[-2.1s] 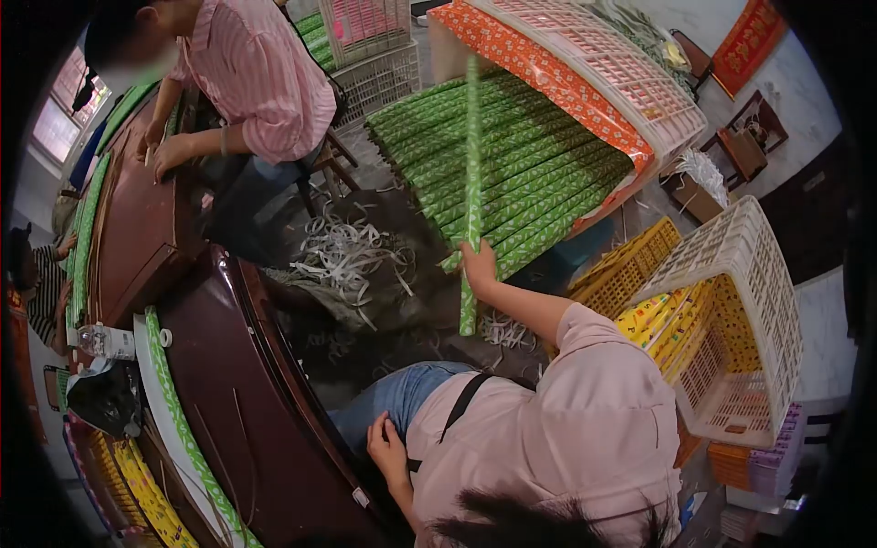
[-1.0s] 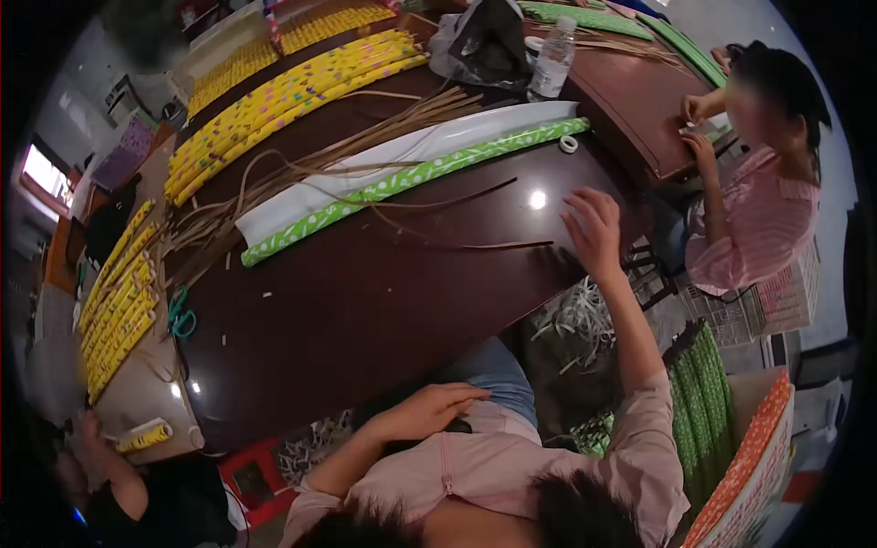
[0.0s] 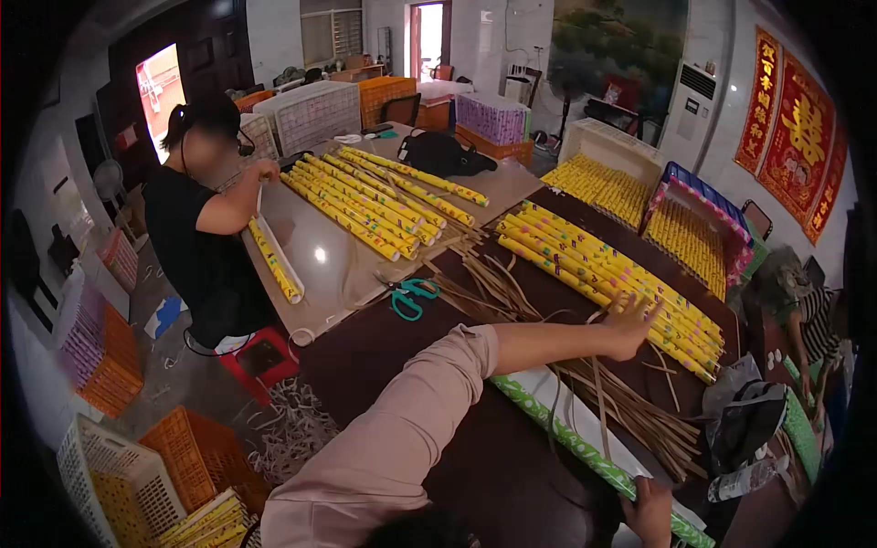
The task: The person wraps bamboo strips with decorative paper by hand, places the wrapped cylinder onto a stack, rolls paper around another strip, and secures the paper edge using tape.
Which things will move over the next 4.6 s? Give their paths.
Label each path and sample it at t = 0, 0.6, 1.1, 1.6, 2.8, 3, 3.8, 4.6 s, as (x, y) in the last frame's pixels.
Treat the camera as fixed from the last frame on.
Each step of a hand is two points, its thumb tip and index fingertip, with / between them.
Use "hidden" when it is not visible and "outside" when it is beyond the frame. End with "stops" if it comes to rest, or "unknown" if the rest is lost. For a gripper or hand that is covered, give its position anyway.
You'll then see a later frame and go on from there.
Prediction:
green patterned wrapping paper roll with white flap: (582, 441) (597, 409) (598, 449) (552, 503) (486, 520) (488, 528) (500, 531) (490, 527)
long curled brown strip: (555, 404) (553, 340) (551, 332) (618, 380) hidden hidden hidden hidden
left hand: (631, 341)/(662, 308) (531, 414)/(565, 387) (570, 333)/(549, 325) (568, 445)/(603, 437) (419, 472)/(451, 468) (414, 473)/(447, 470) (422, 474)/(454, 468) (424, 478)/(452, 470)
right hand: (618, 505)/(634, 488) (664, 476)/(666, 462) (640, 515)/(650, 498) (584, 538)/(588, 530) outside/(553, 546) outside/(549, 547) outside/(542, 545) outside/(535, 545)

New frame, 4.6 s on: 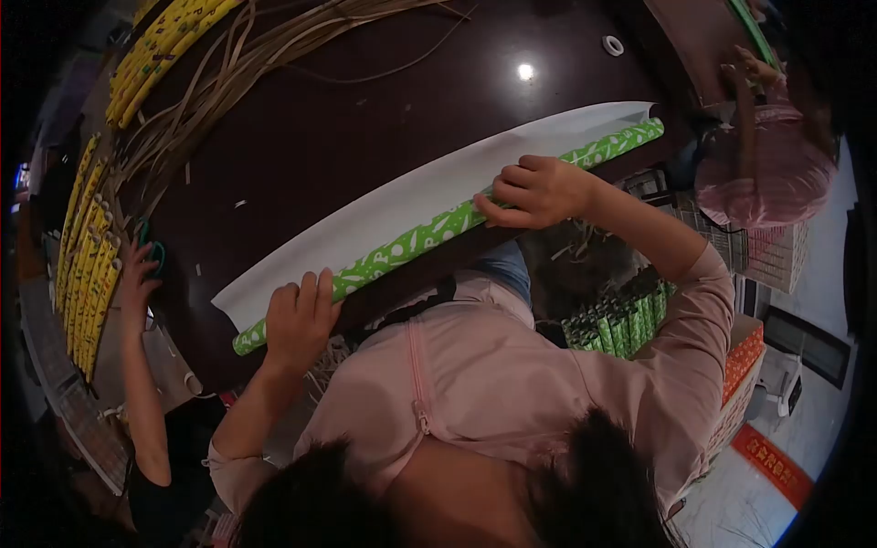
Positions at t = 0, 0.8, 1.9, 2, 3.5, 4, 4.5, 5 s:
green patterned wrapping paper roll with white flap: (438, 225) (455, 214) (459, 208) (458, 210) (441, 201) (420, 210) (478, 179) (489, 173)
left hand: (331, 301)/(324, 268) (232, 319)/(251, 288) (198, 316)/(216, 275) (198, 322)/(208, 287) (182, 299)/(187, 271) (240, 317)/(230, 300) (245, 317)/(241, 295) (251, 314)/(241, 289)
right hand: (495, 210)/(480, 201) (493, 218)/(481, 200) (490, 214)/(487, 193) (490, 215)/(486, 194) (489, 197)/(490, 180) (492, 199)/(484, 177) (645, 99)/(665, 107) (647, 105)/(648, 118)

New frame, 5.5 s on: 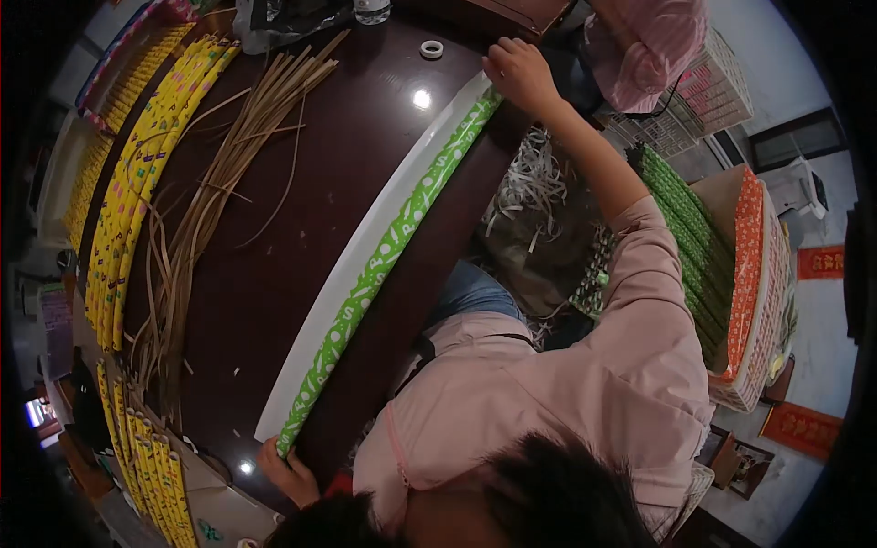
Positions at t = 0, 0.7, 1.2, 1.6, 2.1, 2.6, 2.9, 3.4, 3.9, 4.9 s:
green patterned wrapping paper roll with white flap: (378, 258) (365, 298) (362, 297) (352, 311) (356, 290) (363, 294) (386, 271) (406, 244) (400, 250) (400, 249)
left hand: (287, 449)/(274, 436) (299, 444)/(281, 434) (297, 443)/(278, 433) (296, 440)/(276, 433) (293, 438)/(275, 435) (294, 445)/(281, 435) (308, 448)/(296, 440) (315, 440)/(298, 430) stops
right hand: (490, 71)/(498, 60) (494, 121)/(474, 100) (492, 119)/(471, 97) (493, 117)/(471, 98) (487, 119)/(462, 100) (421, 94)/(408, 73) (291, 181)/(291, 171) unknown

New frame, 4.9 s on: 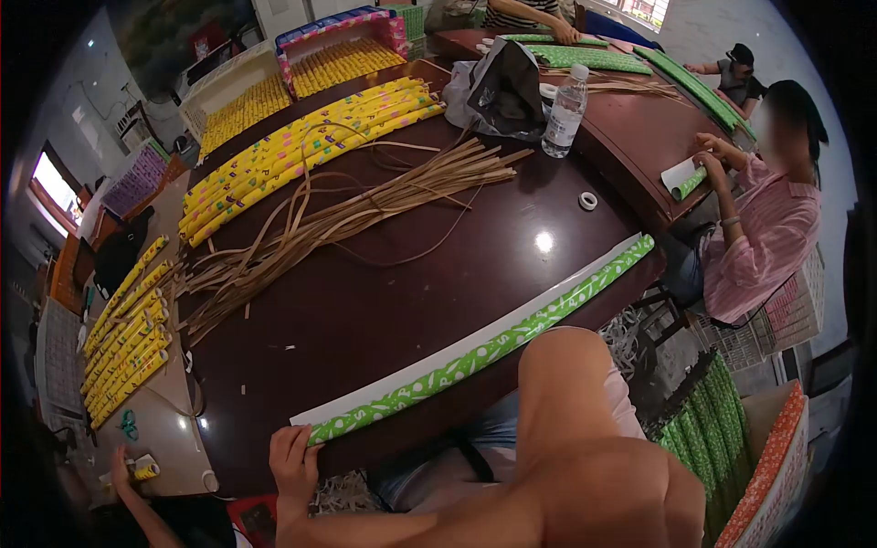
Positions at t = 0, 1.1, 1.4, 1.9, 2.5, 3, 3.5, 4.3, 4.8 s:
green patterned wrapping paper roll with white flap: (493, 345) (518, 325) (488, 347) (421, 389) (397, 397) (382, 401) (388, 400) (395, 401) (400, 400)
small white tape roll: (588, 200) (588, 200) (554, 206) (468, 222) (317, 417) (323, 424) (342, 402) (353, 407) (356, 402)
left hand: (312, 445)/(309, 430) (307, 446)/(308, 431) (308, 444)/(306, 429) (326, 446)/(323, 432) (336, 449)/(320, 432) (328, 437)/(314, 428) (313, 428)/(296, 429) (304, 423)/(284, 422) (304, 422)/(286, 421)
right hand: outside (424, 363)/(385, 327) (577, 193)/(578, 188) (474, 233)/(482, 224) (325, 420)/(326, 421) (333, 432)/(326, 425) (338, 427)/(331, 417) (345, 418)/(342, 411) (344, 414)/(340, 407)

